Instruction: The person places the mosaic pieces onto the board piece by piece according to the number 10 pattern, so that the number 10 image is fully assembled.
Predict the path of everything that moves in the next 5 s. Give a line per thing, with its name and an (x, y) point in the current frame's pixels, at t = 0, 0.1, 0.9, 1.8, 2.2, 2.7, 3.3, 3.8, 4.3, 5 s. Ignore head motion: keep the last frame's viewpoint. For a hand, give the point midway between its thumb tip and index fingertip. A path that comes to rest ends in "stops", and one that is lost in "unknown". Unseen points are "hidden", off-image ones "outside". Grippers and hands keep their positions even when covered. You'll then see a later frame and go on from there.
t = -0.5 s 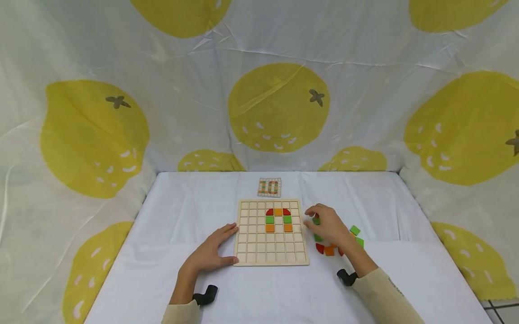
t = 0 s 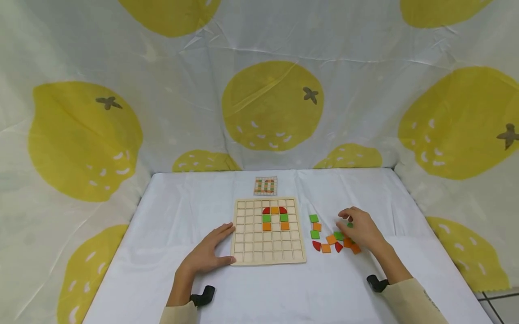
green square tile: (350, 225) (350, 225) (351, 227) (352, 225) (339, 220) (312, 224) (289, 232) (286, 235) stops
right hand: (333, 222) (336, 223) (347, 230) (348, 229) (334, 223) (305, 227) (283, 235) (280, 237) (293, 229) (308, 220)

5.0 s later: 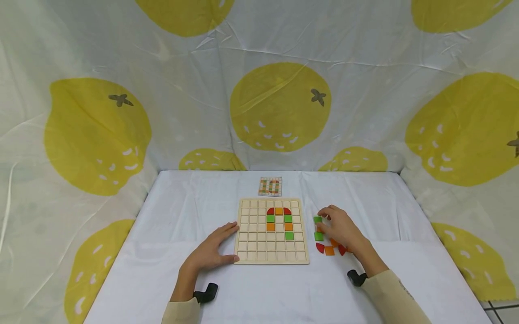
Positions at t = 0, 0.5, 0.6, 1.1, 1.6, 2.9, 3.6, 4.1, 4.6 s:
green square tile: (318, 220) (318, 220) (318, 220) (317, 218) (306, 221) (271, 236) stops
right hand: (312, 222) (311, 223) (311, 224) (311, 222) (299, 224) (265, 238) (273, 234) (303, 235) (317, 248)

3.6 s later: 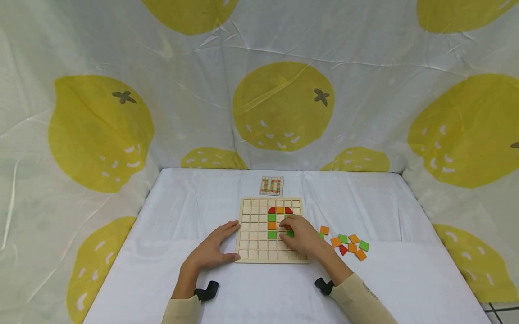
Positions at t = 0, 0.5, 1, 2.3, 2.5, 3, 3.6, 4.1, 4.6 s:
red quarter-circle tile: (321, 247) (321, 247) (321, 247) (317, 246) (313, 245) (298, 245) (291, 245) stops
right hand: (274, 233) (304, 234) (318, 248) (311, 250) (307, 248) (292, 248) (285, 248) stops

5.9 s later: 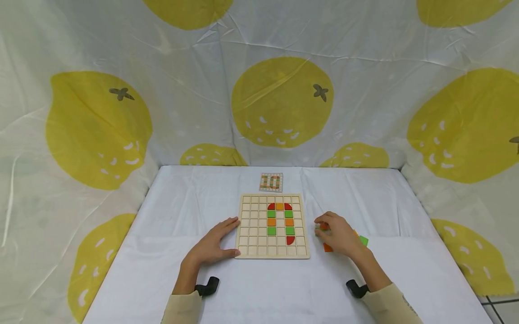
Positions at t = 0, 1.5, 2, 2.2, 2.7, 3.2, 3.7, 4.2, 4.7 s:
orange square tile: (324, 226) (309, 228) (286, 236) (283, 239) stops
right hand: (309, 229) (303, 229) (281, 238) (278, 241) (276, 242) (279, 240) (304, 235) (327, 244) (337, 249)

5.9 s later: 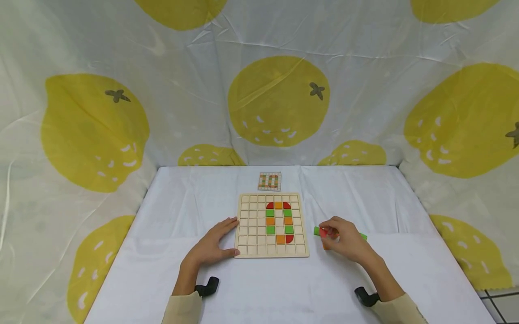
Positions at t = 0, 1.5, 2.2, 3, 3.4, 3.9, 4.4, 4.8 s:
red quarter-circle tile: (324, 232) (271, 238) stops
orange square tile: (334, 235) (334, 235) (334, 235) (334, 235) (334, 233) (335, 234) (312, 216) (278, 206)
right hand: (316, 235) (264, 241) (277, 234) (317, 230) (325, 234) (327, 235) (304, 218) (269, 208)

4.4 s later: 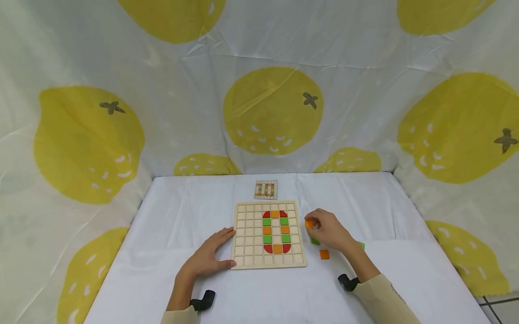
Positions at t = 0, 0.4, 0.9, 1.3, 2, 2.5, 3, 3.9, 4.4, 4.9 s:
orange square tile: (309, 223) (274, 214) (243, 213) stops
green square tile: (315, 240) (315, 240) (315, 240) (315, 240) (315, 240) (315, 240) (315, 240) (311, 233) (279, 213) (254, 211)
right hand: (301, 226) (265, 216) (236, 214) (232, 216) (258, 211) (296, 227) (307, 241) (306, 236) (273, 217) (248, 213)

